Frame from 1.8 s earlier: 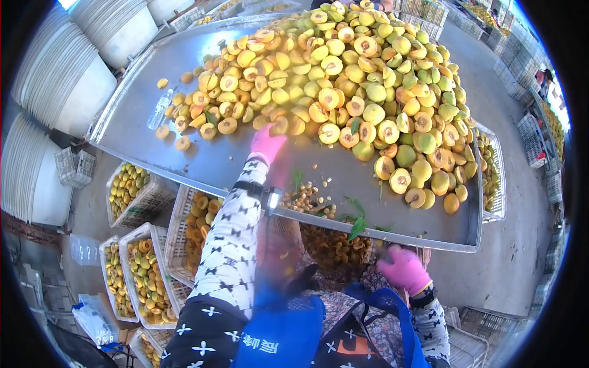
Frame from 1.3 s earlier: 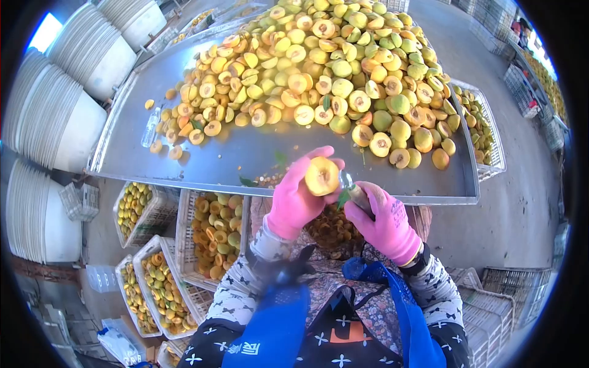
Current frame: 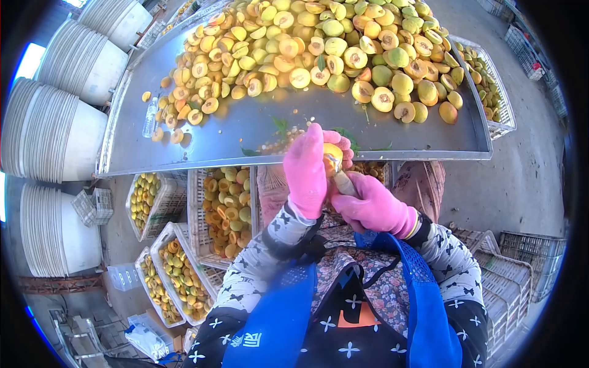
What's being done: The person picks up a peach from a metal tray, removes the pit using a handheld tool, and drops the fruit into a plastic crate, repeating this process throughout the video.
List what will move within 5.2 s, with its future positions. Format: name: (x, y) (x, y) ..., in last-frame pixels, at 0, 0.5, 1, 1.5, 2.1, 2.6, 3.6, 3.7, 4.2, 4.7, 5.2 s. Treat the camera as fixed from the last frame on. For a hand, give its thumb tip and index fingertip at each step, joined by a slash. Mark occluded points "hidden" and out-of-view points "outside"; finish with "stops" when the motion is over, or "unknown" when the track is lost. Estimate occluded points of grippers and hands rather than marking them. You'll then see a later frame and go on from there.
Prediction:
metal pitting tool: (343, 181) (344, 187) (360, 182) (381, 152) outside outside (204, 29) (209, 41) (269, 53) (352, 64) (361, 95)
yellow peach half: (331, 158) (337, 163) (288, 208) hidden hidden hidden hidden hidden hidden hidden hidden
pile of peach halves: (322, 51) (322, 51) (322, 51) (322, 51) (289, 35) (285, 45) (254, 61) (256, 62) (265, 52) (293, 47) (319, 79)
left hand: (311, 128)/(333, 138) (320, 130)/(344, 146) (280, 198)/(289, 195) (279, 68)/(265, 54) (264, 69)/(256, 58) (267, 31)/(255, 25) (182, 94)/(177, 86) (191, 81)/(185, 78) (264, 56)/(260, 51) (230, 53)/(214, 55) (257, 60)/(273, 52)
right hand: (336, 204)/(336, 199) (340, 212)/(340, 210) (363, 198)/(365, 197) (379, 165)/(382, 156) outside (315, 3)/outside (215, 30)/(196, 29) (219, 40)/(203, 40) (273, 52)/(269, 51) (352, 68)/(327, 57) (359, 109)/(353, 97)

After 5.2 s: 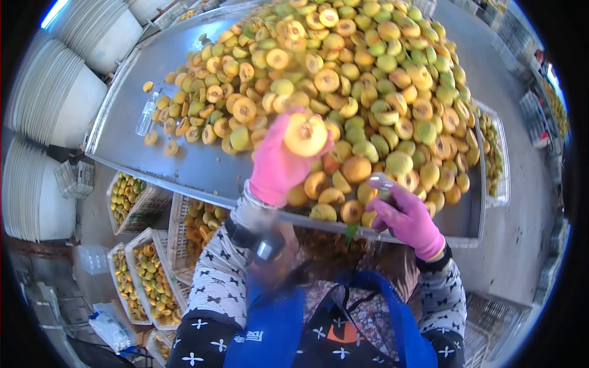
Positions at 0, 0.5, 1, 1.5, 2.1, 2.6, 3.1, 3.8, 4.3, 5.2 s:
metal pitting tool: (384, 190) (357, 241) (350, 269) (347, 257) (331, 266) (349, 276) (348, 273) (349, 250) (341, 270) (338, 283)
yellow peach half: (306, 134) (335, 247) (317, 241) (328, 256) (332, 254) (276, 251) hidden hidden hidden hidden
yellow peach half: hidden hidden hidden hidden hidden hidden (270, 183) (340, 257) (338, 261) (333, 266)
left hand: (283, 118)/(303, 110) (343, 249)/(349, 223) (317, 236)/(324, 217) (328, 248)/(339, 235) (319, 232)/(341, 233) (289, 254)/(285, 240) (276, 187)/(268, 170) (346, 252)/(348, 232) (324, 234)/(347, 242) (328, 232)/(346, 254)
right hand: (377, 207)/(374, 187) (346, 249)/(354, 230) (343, 280)/(349, 262) (346, 267)/(353, 254) (321, 283)/(328, 277) (348, 291)/(354, 284) (344, 287)/(349, 275) (346, 262)/(356, 252) (333, 284)/(337, 278) (330, 302)/(331, 295)

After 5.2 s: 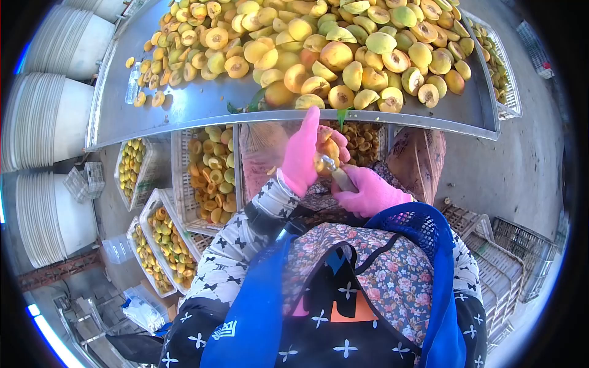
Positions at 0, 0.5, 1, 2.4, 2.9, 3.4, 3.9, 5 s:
metal pitting tool: (339, 175) (362, 159) (348, 158) (329, 156) (331, 150) (323, 147) (352, 164) (322, 122)
yellow peach half: (327, 152) (320, 147) (300, 153) (306, 143) (305, 142) (300, 138) (261, 139) hidden
left hand: (309, 109)/(340, 137) (326, 164)/(326, 133) (297, 170)/(301, 139) (301, 149)/(299, 131) (301, 144)/(298, 126) (299, 144)/(294, 127) (261, 145)/(254, 127) (266, 92)/(286, 77)
right hand: (333, 201)/(333, 193) (361, 177)/(364, 150) (348, 177)/(352, 151) (332, 171)/(333, 144) (336, 165)/(339, 143) (325, 163)/(327, 136) (354, 178)/(357, 160) (319, 142)/(325, 115)

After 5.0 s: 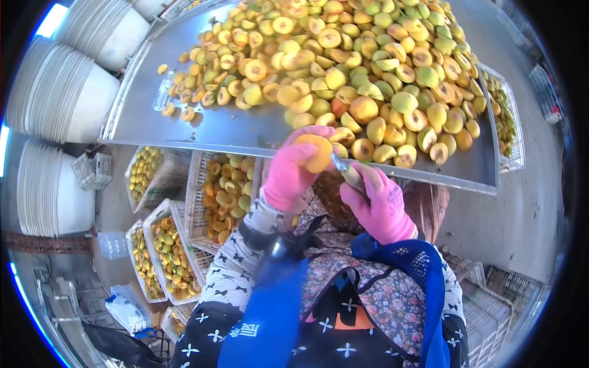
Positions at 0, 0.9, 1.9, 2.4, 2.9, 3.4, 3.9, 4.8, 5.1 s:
metal pitting tool: (350, 174) (351, 204) (380, 222) (403, 205) (376, 154) (364, 181) (358, 180) (345, 191) (353, 190)
yellow peach half: (313, 153) (347, 185) (276, 204) hidden hidden hidden hidden hidden hidden
yellow peach half: hidden hidden hidden (326, 123) (345, 163) (335, 165) (342, 172) (345, 167) (350, 169)
left hand: (307, 141)/(324, 129) (338, 155)/(353, 163) (288, 191)/(286, 182) (331, 128)/(327, 113) (354, 165)/(356, 141) (316, 142)/(335, 139) (347, 163)/(345, 148) (346, 150)/(349, 145) (345, 143)/(359, 152)
right hand: (344, 191)/(353, 169) (341, 220)/(350, 214) (382, 232)/(387, 221) (400, 219)/(407, 205) (357, 171)/(367, 155) (360, 193)/(370, 183) (359, 196)/(366, 181) (338, 204)/(346, 196) (343, 215)/(342, 213)

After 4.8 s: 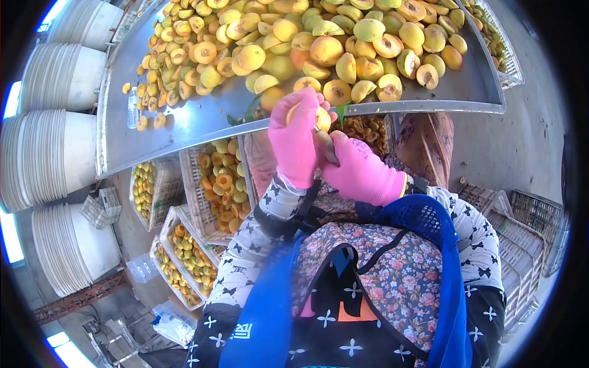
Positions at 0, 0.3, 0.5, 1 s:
metal pitting tool: (326, 146) (332, 143) (336, 148) (336, 152)
yellow peach half: (313, 119) (318, 119) (318, 119) (325, 128)
left hand: (306, 99)/(311, 93) (301, 92)/(324, 97) (314, 95)/(328, 101) (311, 96)/(333, 109)
right hand: (321, 162)/(329, 151) (326, 175)/(327, 172) (334, 177)/(334, 175) (338, 187)/(339, 183)

